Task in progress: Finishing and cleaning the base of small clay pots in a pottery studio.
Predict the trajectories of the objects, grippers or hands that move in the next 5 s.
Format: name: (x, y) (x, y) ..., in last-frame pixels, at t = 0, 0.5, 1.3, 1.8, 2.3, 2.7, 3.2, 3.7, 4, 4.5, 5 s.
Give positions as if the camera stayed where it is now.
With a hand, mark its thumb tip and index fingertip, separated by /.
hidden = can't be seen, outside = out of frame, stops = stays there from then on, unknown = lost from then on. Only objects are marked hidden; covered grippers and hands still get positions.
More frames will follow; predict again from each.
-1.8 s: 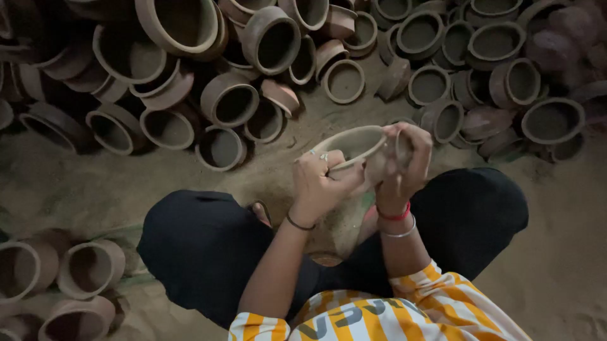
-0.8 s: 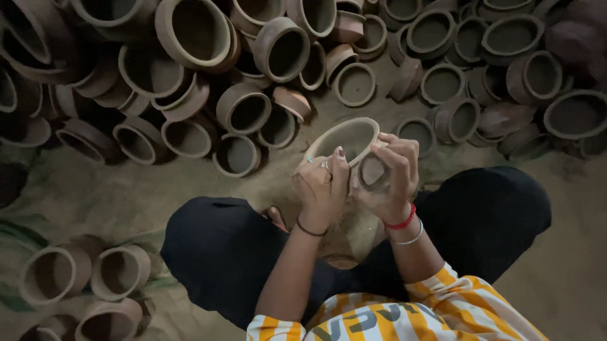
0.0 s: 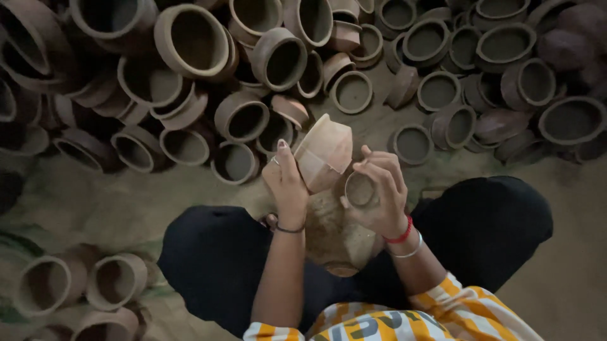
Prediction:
small clay pot: (323, 154) (324, 158) (323, 153) (349, 162) (368, 162) (348, 157) (344, 158) (339, 154) (338, 155) (339, 154) (354, 174)
metal ring scraper: (360, 189) (344, 181) (343, 181) (372, 160) (401, 158) (361, 170) (363, 171) (364, 179) (359, 175) (392, 157) (367, 163)
left hand: (281, 143)/(294, 169) (288, 144)/(302, 162) (282, 136)/(295, 139) (329, 148)/(328, 162) (357, 156)/(342, 174) (335, 154)/(335, 177) (333, 152)/(332, 176) (306, 142)/(312, 164) (302, 142)/(312, 166) (296, 139)/(312, 155) (333, 162)/(334, 183)
right hand: (341, 191)/(356, 166) (327, 183)/(337, 163) (327, 182)/(338, 160) (363, 153)/(359, 130) (403, 156)/(417, 131) (342, 170)/(363, 147) (345, 172)/(365, 150) (345, 176)/(364, 152) (341, 176)/(356, 155) (382, 165)/(394, 129) (349, 170)/(362, 142)

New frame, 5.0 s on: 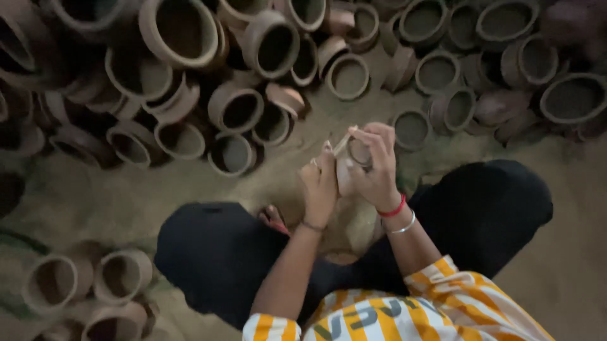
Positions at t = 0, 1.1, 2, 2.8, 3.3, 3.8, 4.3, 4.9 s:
small clay pot: (349, 163) (363, 185) (363, 181) (345, 149) (352, 174) (353, 172) (356, 157) (333, 158)
metal ring scraper: (360, 152) (416, 153) (415, 152) (391, 141) (413, 158) (406, 160) (409, 145) (387, 182)
left hand: (327, 152)/(330, 173) (323, 200)/(349, 161) (360, 213)/(349, 175) (365, 187)/(357, 184) (310, 189)/(333, 160) (358, 212)/(365, 205) (362, 203)/(357, 183) (347, 205)/(346, 157)
right hand: (343, 159)/(354, 130) (420, 168)/(402, 143) (407, 164)/(397, 147) (401, 139)/(382, 131) (405, 171)/(397, 149) (390, 174)/(388, 152) (364, 173)/(394, 140) (370, 194)/(382, 164)

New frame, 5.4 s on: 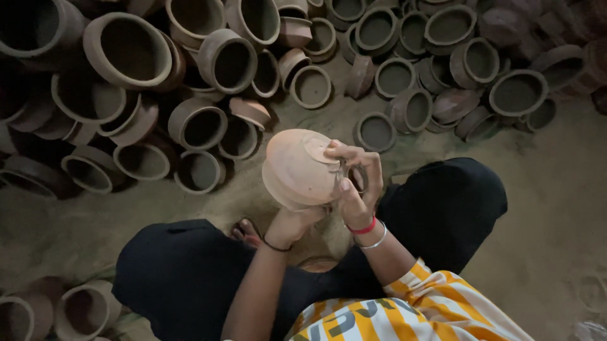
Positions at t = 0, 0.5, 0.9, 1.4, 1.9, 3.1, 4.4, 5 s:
small clay pot: (302, 170) (295, 171) (298, 171) (297, 165) (305, 178) (309, 179) (315, 182) (317, 185)
metal ring scraper: (355, 178) (348, 175) (352, 172) (355, 193) (357, 192) (361, 200) (364, 195) (352, 172)
left hand: (323, 211)/(325, 187) (322, 208)/(325, 188) (325, 210)/(325, 191) (310, 215)/(308, 179) (328, 222)/(331, 184) (313, 230)/(323, 189) (324, 231)/(331, 196) (329, 223)/(334, 201)
right hand: (344, 178)/(348, 162) (340, 170)/(339, 155) (348, 163)/(341, 156) (333, 208)/(349, 171) (342, 192)/(352, 177) (343, 215)/(357, 183) (347, 202)/(352, 184) (341, 176)/(343, 165)

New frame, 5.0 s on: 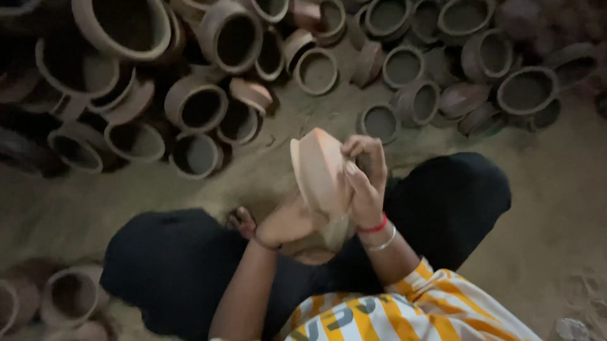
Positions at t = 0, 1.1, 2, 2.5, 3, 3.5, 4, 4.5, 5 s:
small clay pot: (321, 176) (327, 172) (331, 167) (322, 172) (327, 158) (287, 142) (312, 159) (308, 157) (306, 153)
metal ring scraper: (360, 166) (373, 154) (393, 155) (379, 191) (380, 146) (332, 184) (334, 179) (327, 195) (343, 178)
left hand: (327, 216)/(334, 194) (327, 218)/(337, 197) (323, 221)/(333, 194) (320, 228)/(333, 191) (320, 202)/(328, 196) (237, 143)/(260, 127) (281, 160)/(308, 163) (272, 154)/(296, 146) (272, 144)/(296, 138)
right hand: (349, 169)/(352, 158) (366, 156)/(374, 138) (395, 160)/(392, 149) (357, 201)/(365, 181) (390, 132)/(385, 134) (312, 185)/(328, 155) (313, 174)/(329, 149) (312, 190)/(325, 172) (332, 175)/(340, 157)

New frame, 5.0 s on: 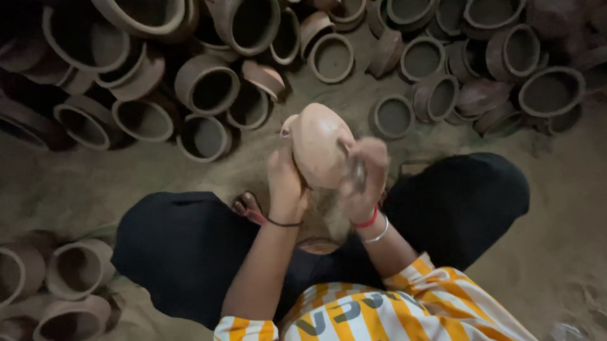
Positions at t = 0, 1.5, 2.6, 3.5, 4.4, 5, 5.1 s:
small clay pot: (319, 145) (362, 170) (323, 150) (303, 133) (318, 140) (301, 140) (299, 134)
metal ring scraper: (357, 173) (394, 139) (342, 170) (352, 161) (332, 175) (330, 156) (327, 158)
left hand: (284, 132)/(308, 128) (349, 165)/(331, 183) (293, 148)/(316, 161) (284, 128)/(283, 119) (284, 126)/(300, 122) (268, 121)/(282, 120) (261, 118)/(278, 116)
right hand: (345, 170)/(355, 151) (400, 129)/(381, 126) (320, 165)/(337, 154) (342, 176)/(350, 143) (309, 190)/(316, 165) (311, 161)/(323, 135) (305, 165)/(320, 139)

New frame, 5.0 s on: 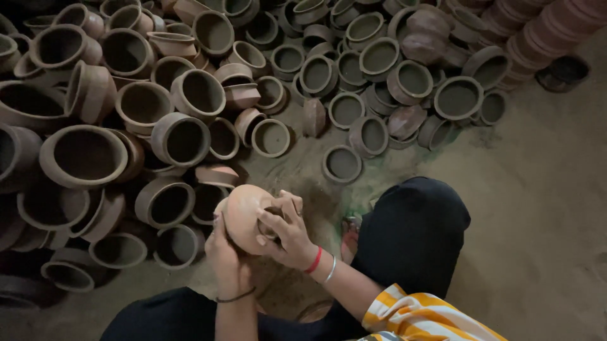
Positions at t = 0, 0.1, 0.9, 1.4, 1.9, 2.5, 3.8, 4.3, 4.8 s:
small clay pot: (247, 218) (243, 214) (235, 211) (252, 215) (283, 215) (253, 220) (277, 216) (271, 223) (274, 226)
metal ring scraper: (271, 224) (270, 226) (282, 244) (283, 241) (301, 209) (276, 245) (303, 206) (296, 226) (303, 220)
left hand: (215, 214)/(231, 206) (208, 214)/(225, 204) (193, 225)/(210, 205) (214, 221)/(236, 204) (296, 239)/(298, 233) (220, 219)/(245, 224) (260, 215)/(266, 236) (256, 217)/(265, 232) (254, 220)/(261, 242)
right hand: (257, 234)/(256, 210) (256, 239)/(256, 213) (269, 255)/(275, 218) (270, 244)/(273, 222) (270, 214)/(285, 186) (264, 252)/(269, 223) (290, 214)/(293, 196) (280, 235)/(285, 213) (291, 230)/(293, 208)

